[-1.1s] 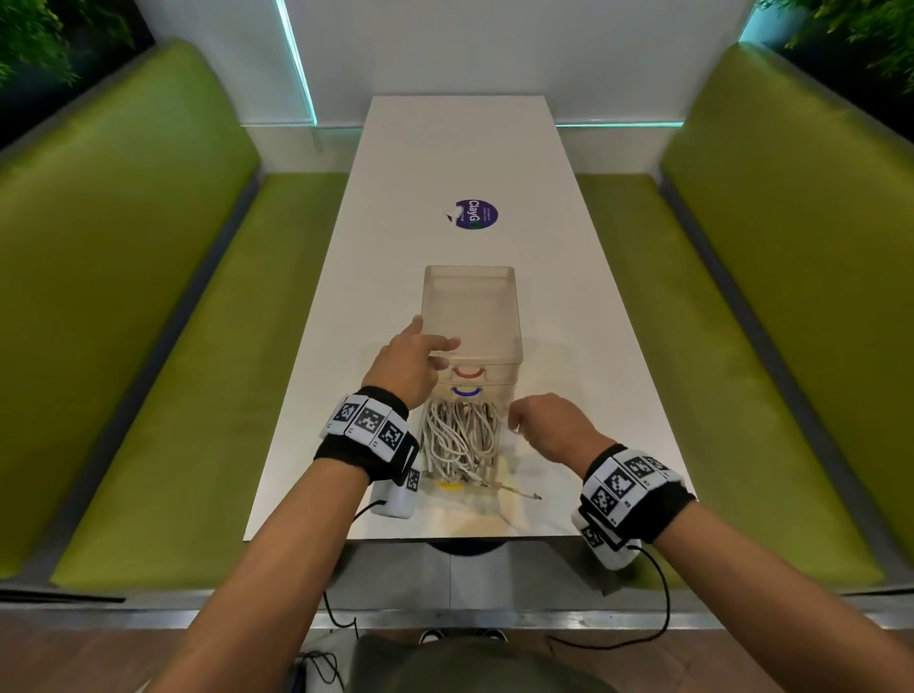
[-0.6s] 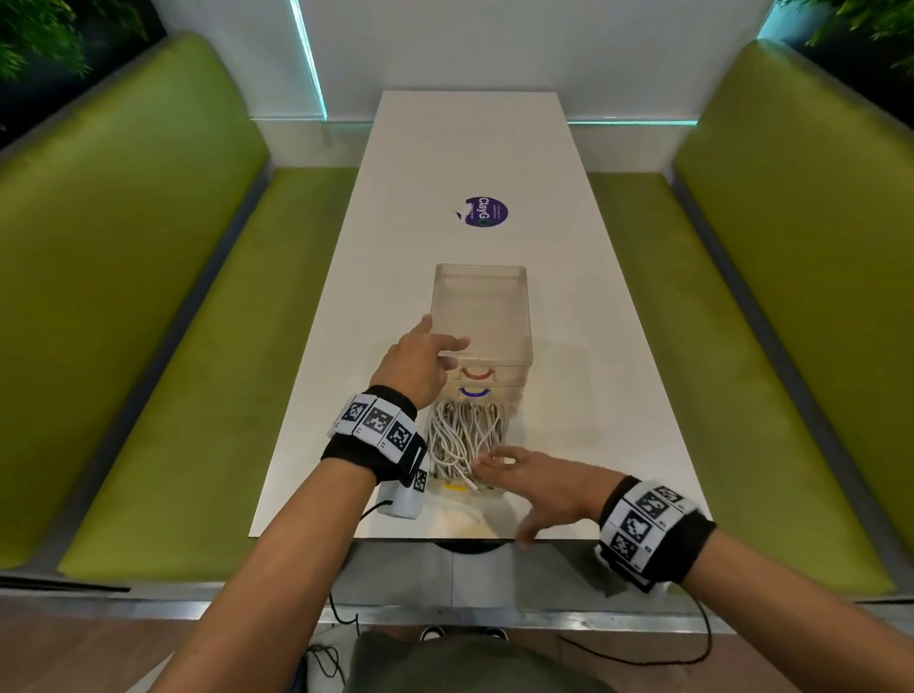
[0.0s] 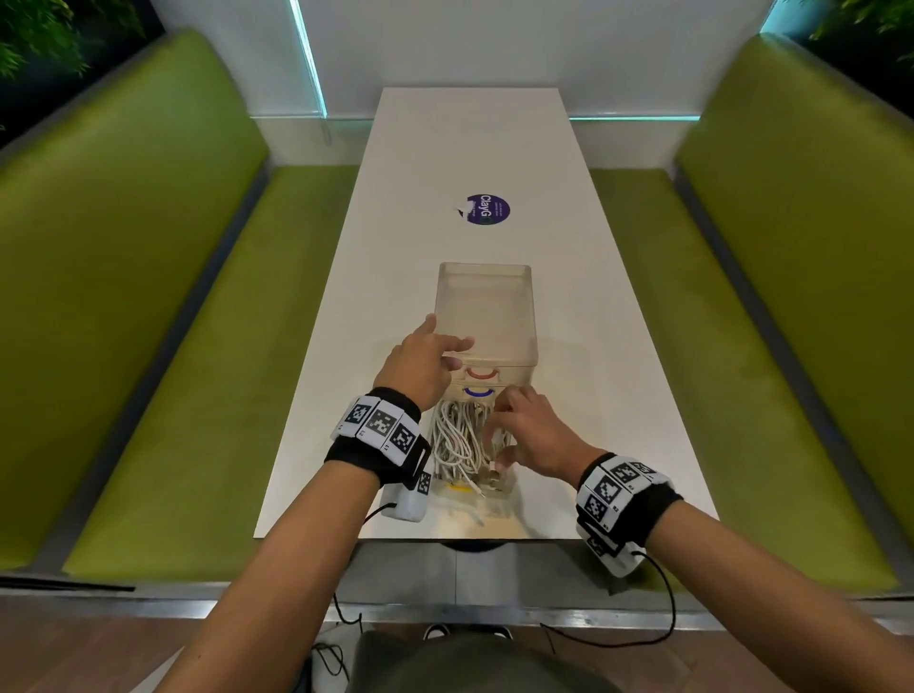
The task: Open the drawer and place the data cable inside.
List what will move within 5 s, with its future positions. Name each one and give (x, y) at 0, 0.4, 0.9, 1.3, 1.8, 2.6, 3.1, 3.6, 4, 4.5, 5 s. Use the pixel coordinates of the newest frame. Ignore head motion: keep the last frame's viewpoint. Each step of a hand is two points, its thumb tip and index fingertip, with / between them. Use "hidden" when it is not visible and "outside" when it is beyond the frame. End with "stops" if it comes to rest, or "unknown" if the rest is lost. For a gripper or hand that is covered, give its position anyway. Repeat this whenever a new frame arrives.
coiled white data cable: (466, 439) (469, 439) (467, 437) (469, 432) (476, 429) (472, 424) (475, 425) (477, 423) (463, 420) (466, 418) (479, 410)
clear drawer with yellow handle: (471, 450) (471, 450) (471, 450) (472, 446) (481, 437) (481, 431) (481, 431) (483, 430) (477, 422) (479, 420) (483, 414)
left hand: (437, 357)/(467, 340) (436, 358)/(468, 340) (434, 358)/(467, 340) (466, 380)/(473, 347) (445, 363)/(470, 341) stops
right hand: (499, 462)/(485, 445) (475, 493)/(473, 432) (485, 474)/(468, 460) (487, 514)/(465, 459) (507, 462)/(475, 428) (508, 455)/(498, 447) (517, 440)/(511, 438) (493, 476)/(490, 436) (491, 439)/(477, 418) (492, 446)/(482, 426) (471, 446)/(456, 433)

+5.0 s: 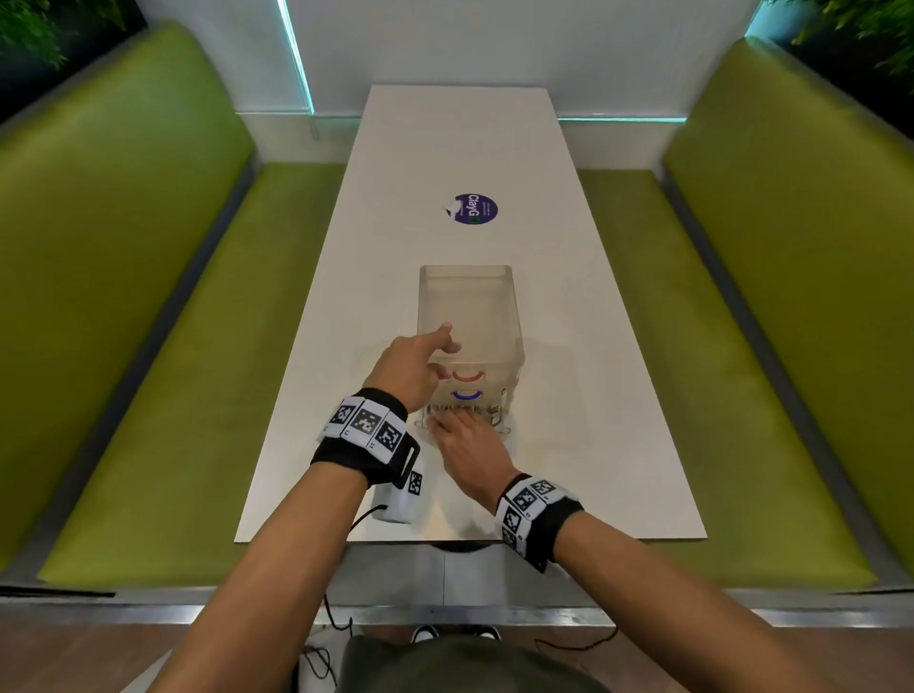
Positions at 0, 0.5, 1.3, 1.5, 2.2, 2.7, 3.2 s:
right hand: (454, 448)/(440, 434) (475, 463)/(463, 451) (469, 434)/(467, 420) (473, 452)/(464, 423) (467, 456)/(463, 437) (470, 481)/(462, 465) (472, 435)/(458, 419)

